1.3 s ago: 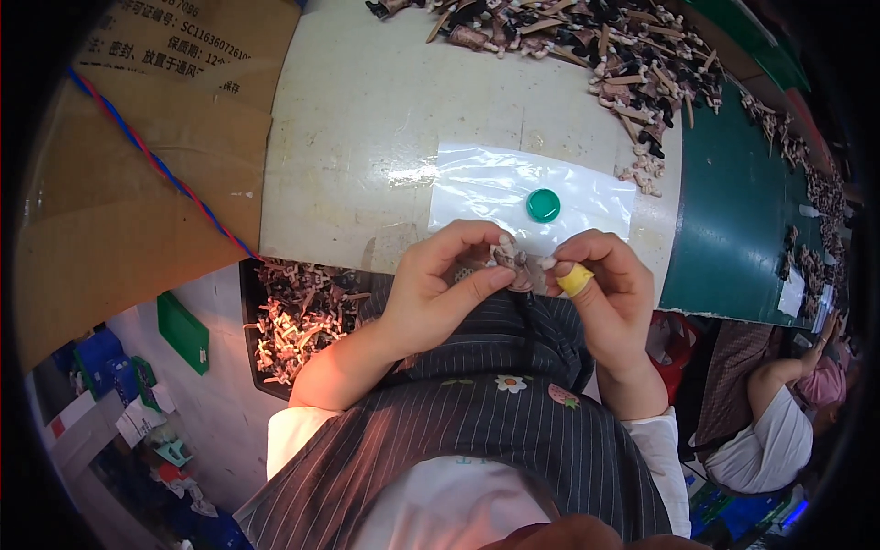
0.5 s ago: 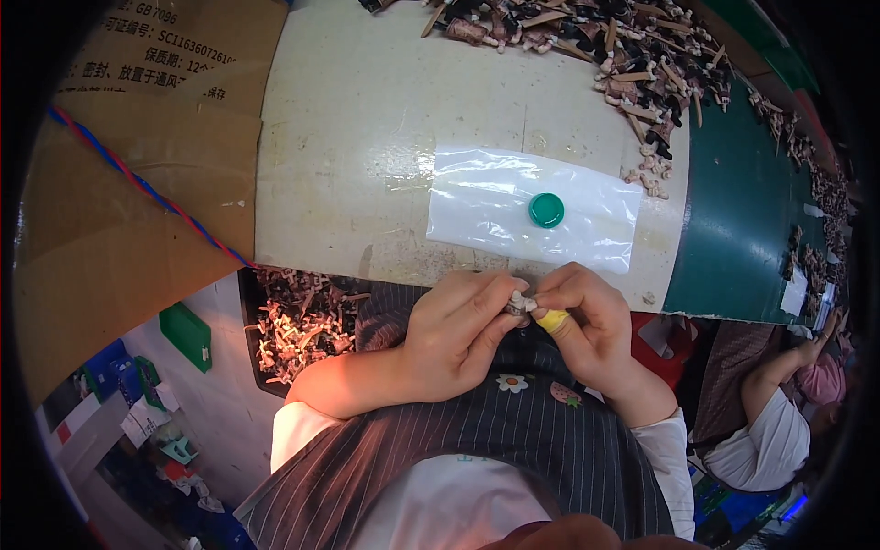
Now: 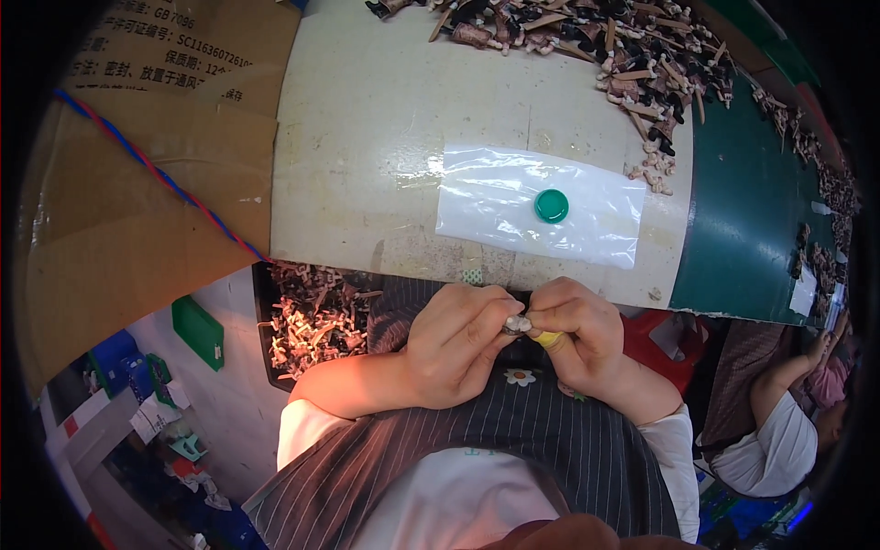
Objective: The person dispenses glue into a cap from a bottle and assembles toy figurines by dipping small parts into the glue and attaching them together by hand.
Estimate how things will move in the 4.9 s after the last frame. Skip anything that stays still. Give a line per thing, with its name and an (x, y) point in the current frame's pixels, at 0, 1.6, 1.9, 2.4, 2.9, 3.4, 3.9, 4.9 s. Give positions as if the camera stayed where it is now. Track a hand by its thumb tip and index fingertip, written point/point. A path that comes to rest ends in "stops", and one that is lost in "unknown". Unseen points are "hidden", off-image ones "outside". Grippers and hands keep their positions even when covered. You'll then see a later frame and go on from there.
brown toy figurine: (514, 326) (348, 308) hidden hidden hidden hidden hidden hidden
brown toy figurine: hidden hidden hidden hidden hidden (327, 143) (437, 264) (543, 289)
small pale figurine part: hidden hidden (671, 192) (642, 223) (596, 239) (569, 215) (562, 215) (555, 290)
left hand: (507, 328)/(512, 299) (338, 315)/(339, 283) (300, 315)/(290, 300) outside (398, 87)/(387, 25) (333, 136)/(314, 116) (447, 283)/(443, 239) (537, 302)/(544, 267)
right hand: (530, 328)/(530, 323) (683, 189)/(682, 172) (677, 204)/(678, 192) (648, 238)/(651, 225) (606, 253)/(606, 239) (592, 231)/(583, 215) (582, 231)/(573, 216) (566, 302)/(564, 290)

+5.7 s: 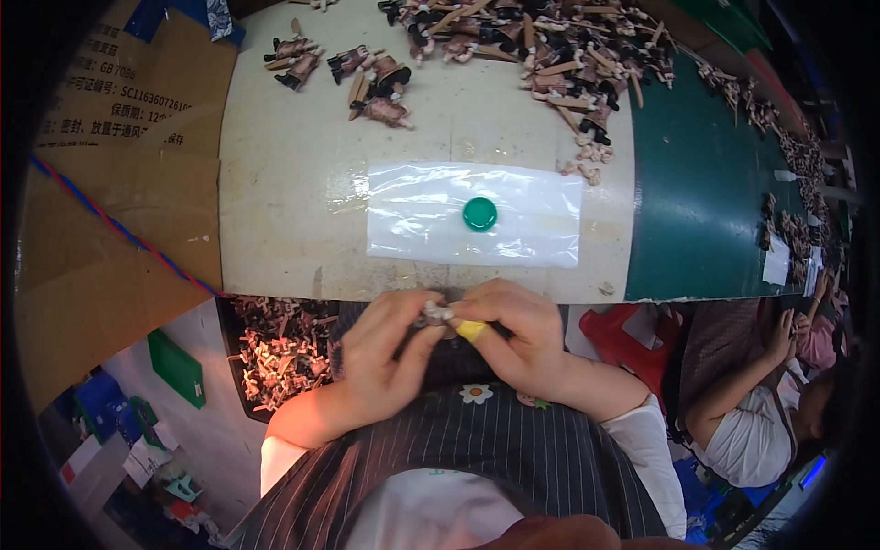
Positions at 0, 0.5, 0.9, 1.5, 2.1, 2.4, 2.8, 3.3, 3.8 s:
brown toy figurine: (384, 111) (384, 111) (367, 158) (342, 246) (422, 266) (457, 288) (472, 305) (468, 307) (473, 312)
small pale figurine part: hidden hidden hidden (503, 219) (509, 227) (483, 279) (486, 299) stops
left hand: (434, 328)/(433, 301) (301, 325)/(286, 297) (384, 123)/(410, 99) (358, 260)/(336, 216) (421, 278)/(420, 242) (448, 302)/(450, 258) (463, 316)/(475, 277) (462, 320)/(467, 274) (466, 316)/(477, 281)
right hand: (466, 322)/(458, 309) (619, 198)/(608, 180) (615, 186)/(603, 167) (523, 230)/(515, 220) (528, 240)/(522, 228) (504, 291)/(499, 275) (504, 307)/(499, 298) (492, 315)/(493, 305) (497, 320)/(499, 311)

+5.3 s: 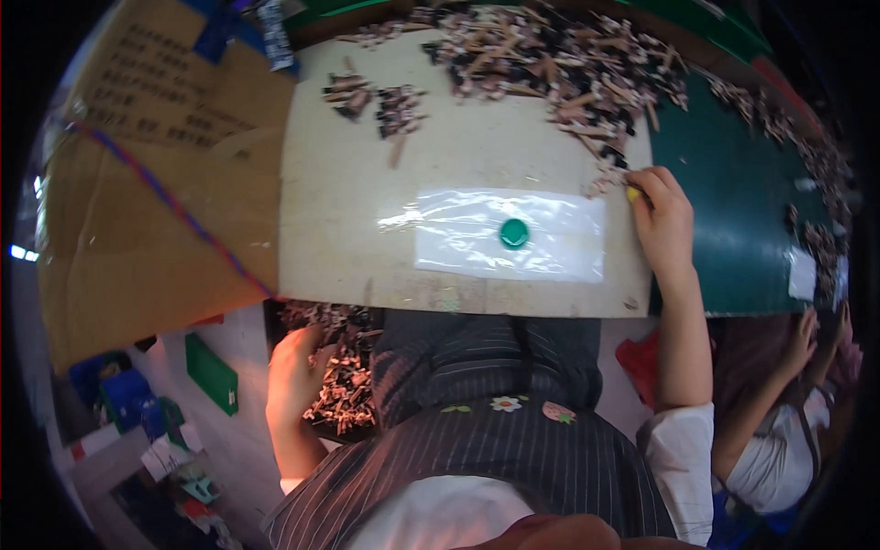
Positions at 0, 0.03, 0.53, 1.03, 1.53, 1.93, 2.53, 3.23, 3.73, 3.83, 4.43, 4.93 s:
brown toy figurine: (399, 96) (399, 96) (358, 138) (322, 182) (429, 300) (445, 291) (483, 288) (507, 308) (505, 322) (506, 322) (461, 347) hidden
small pale figurine part: hidden hidden hidden hidden (599, 215) (531, 238) (531, 265) (526, 307) (517, 321) (519, 321) (470, 343) hidden
left hand: (334, 350)/(325, 329) (348, 350)/(340, 326) (411, 145)/(412, 107) (302, 177)/(307, 153) (410, 298)/(432, 270) (442, 298)/(453, 269) (474, 292)/(482, 262) (497, 318)/(506, 287) (500, 331)/(509, 299) (501, 332)/(508, 300) (453, 350)/(458, 328) (309, 330)/(298, 315)
right hand: (643, 193)/(635, 179) (644, 193)/(636, 180) (639, 197)/(636, 181) (619, 198)/(617, 185) (621, 227)/(613, 212) (559, 257)/(542, 239) (552, 279)/(543, 265) (550, 319)/(537, 303) (543, 342)/(527, 322) (544, 342)/(527, 322) (489, 357)/(479, 341) (612, 201)/(617, 194)

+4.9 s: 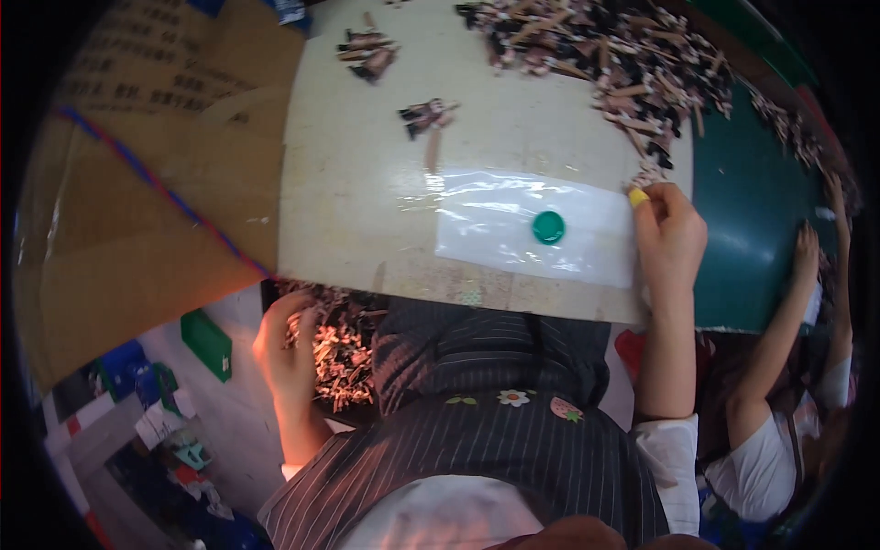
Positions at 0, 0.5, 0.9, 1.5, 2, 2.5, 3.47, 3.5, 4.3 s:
brown toy figurine: (426, 115) (416, 104) (454, 263) (487, 275) (521, 308) (520, 305) hidden hidden hidden
small pale figurine part: hidden (611, 232) (562, 233) (573, 248) (536, 299) (530, 305) hidden hidden hidden
left hand: (311, 313)/(301, 297) (442, 122)/(418, 99) (423, 242)/(456, 232) (484, 286)/(492, 247) (519, 323)/(533, 286) (512, 313)/(523, 279) (306, 310)/(297, 296) (284, 307)/(274, 296) (394, 73)/(377, 34)
right hand: (645, 202)/(649, 196) (623, 244)/(618, 232) (581, 243)/(573, 233) (586, 263)/(581, 248) (555, 310)/(548, 298) (542, 323)/(538, 305) (568, 292)/(568, 277) (589, 275)/(589, 262) (673, 198)/(666, 179)

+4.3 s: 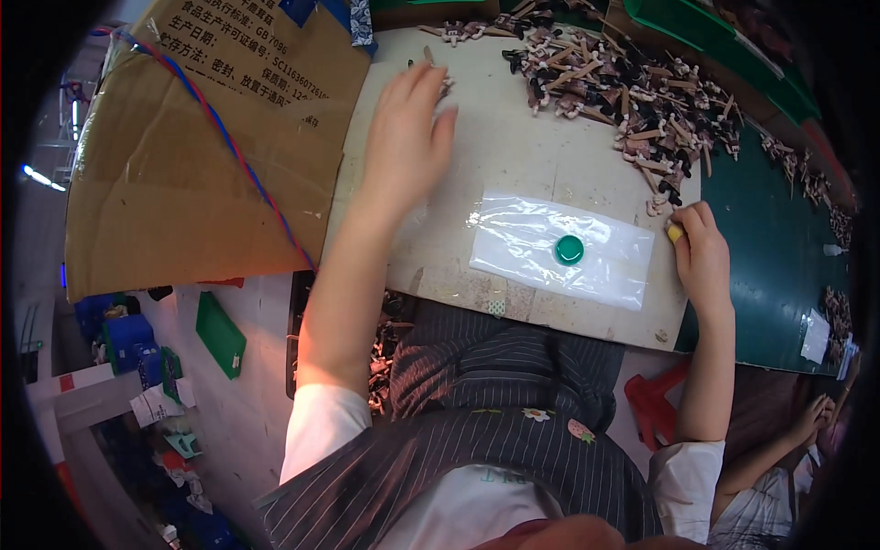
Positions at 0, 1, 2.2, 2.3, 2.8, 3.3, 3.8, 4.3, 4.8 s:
brown toy figurine: hidden (464, 191) (530, 308) (533, 315) (541, 314) (531, 334) (533, 374) (401, 337) hidden
small pale figurine part: hidden (584, 260) (544, 302) (548, 311) (553, 313) (543, 333) hidden hidden hidden
left hand: (449, 106)/(438, 69) (464, 199)/(452, 175) (518, 317)/(531, 286) (522, 324)/(535, 293) (532, 323)/(545, 286) (522, 339)/(537, 307) (521, 378)/(540, 352) (401, 338)/(400, 309) (331, 325)/(326, 315)
right hand: (684, 234)/(677, 217) (602, 272)/(593, 261) (561, 316)/(558, 303) (561, 323)/(558, 310) (565, 325)/(561, 313) (553, 347)/(550, 327) (542, 366)/(521, 344) (616, 280)/(609, 263) (671, 212)/(672, 202)

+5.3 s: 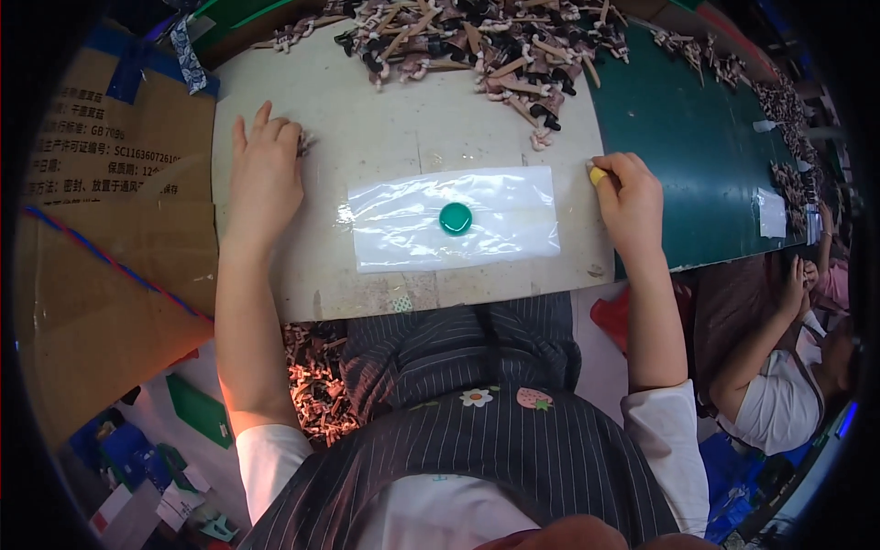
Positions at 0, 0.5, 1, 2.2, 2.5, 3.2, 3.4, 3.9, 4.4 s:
brown toy figurine: (298, 140) (382, 303) (406, 297) (465, 305) (469, 308) (443, 321) (425, 324) hidden hidden
small pale figurine part: (590, 164) (476, 218) (486, 225) (487, 299) (485, 304) (456, 317) (437, 322) hidden hidden
left hand: (285, 160)/(294, 128) (381, 308)/(375, 265) (405, 306)/(404, 271) (461, 320)/(461, 281) (467, 323)/(464, 282) (444, 331)/(440, 298) (422, 334)/(420, 306) (288, 367)/(269, 354) (384, 48)/outside
right hand: (604, 178)/(599, 167) (505, 231)/(488, 218) (514, 243)/(495, 225) (504, 310)/(479, 279) (512, 328)/(486, 275) (475, 341)/(453, 295) (456, 342)/(438, 299) (581, 151)/(573, 137) (563, 148)/(572, 154)

